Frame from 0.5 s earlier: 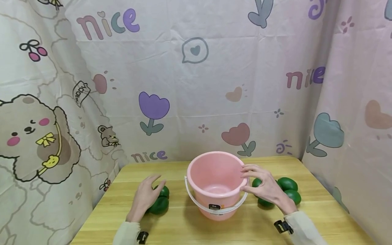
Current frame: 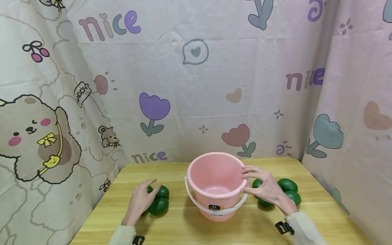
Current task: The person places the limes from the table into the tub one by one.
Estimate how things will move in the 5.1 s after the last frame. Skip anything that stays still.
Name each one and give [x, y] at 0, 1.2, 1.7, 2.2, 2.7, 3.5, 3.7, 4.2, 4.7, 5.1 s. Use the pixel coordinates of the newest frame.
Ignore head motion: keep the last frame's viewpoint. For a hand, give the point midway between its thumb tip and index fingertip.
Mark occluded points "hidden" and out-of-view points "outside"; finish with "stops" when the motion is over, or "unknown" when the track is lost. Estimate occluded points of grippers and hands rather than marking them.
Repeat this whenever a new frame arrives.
green lime: hidden [142, 206] [143, 206] [142, 205] [138, 196] [143, 188] [146, 186] [157, 180] [164, 179] [170, 175]
left hand: [153, 183] [139, 206] [142, 204] [139, 201] [135, 194] [144, 186] [148, 182] [159, 174] [167, 173] [174, 171]

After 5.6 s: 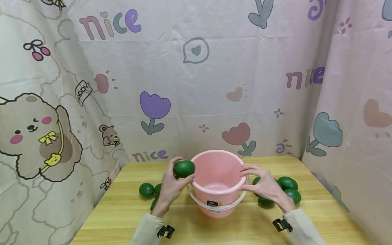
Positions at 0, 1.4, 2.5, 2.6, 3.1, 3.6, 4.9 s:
green lime: [184, 168] [226, 187] stops
left hand: [185, 168] [193, 169] [182, 169] [181, 170] [169, 172] [152, 176] [138, 188]

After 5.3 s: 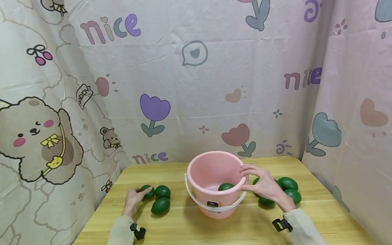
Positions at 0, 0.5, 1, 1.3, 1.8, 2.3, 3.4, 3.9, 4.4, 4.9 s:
green lime: [147, 192] [147, 192] [146, 192] [144, 191] [144, 185] [145, 183] [167, 172] [178, 167] [189, 167] [193, 169]
left hand: [141, 190] [141, 190] [140, 191] [137, 189] [137, 182] [142, 179] [169, 168] [180, 165] [191, 167] [195, 170]

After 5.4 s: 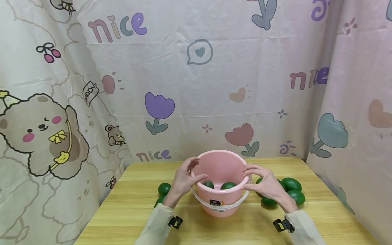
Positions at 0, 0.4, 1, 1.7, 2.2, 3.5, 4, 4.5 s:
left hand: [199, 169] [199, 169] [198, 169] [187, 168] [174, 175] [160, 201] stops

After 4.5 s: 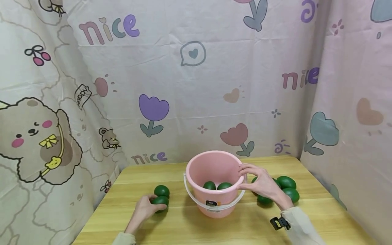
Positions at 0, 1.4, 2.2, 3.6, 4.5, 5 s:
green lime: [160, 203] [165, 179] [174, 172] [192, 170] [209, 184] [209, 184]
left hand: [157, 206] [168, 176] [174, 170] [193, 170] [193, 171] [186, 170]

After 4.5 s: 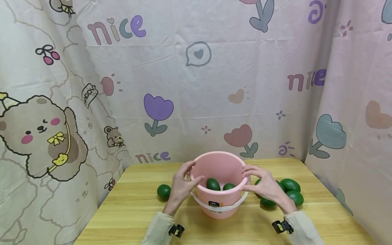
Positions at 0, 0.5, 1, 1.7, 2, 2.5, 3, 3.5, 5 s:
green lime: [164, 192] [164, 192] [164, 192] [164, 192] [164, 192] [164, 192] [165, 192] [165, 192] [167, 171]
left hand: [197, 171] [189, 170] [180, 172] [167, 181] [160, 183] [154, 187] [161, 191] [162, 192] [167, 171]

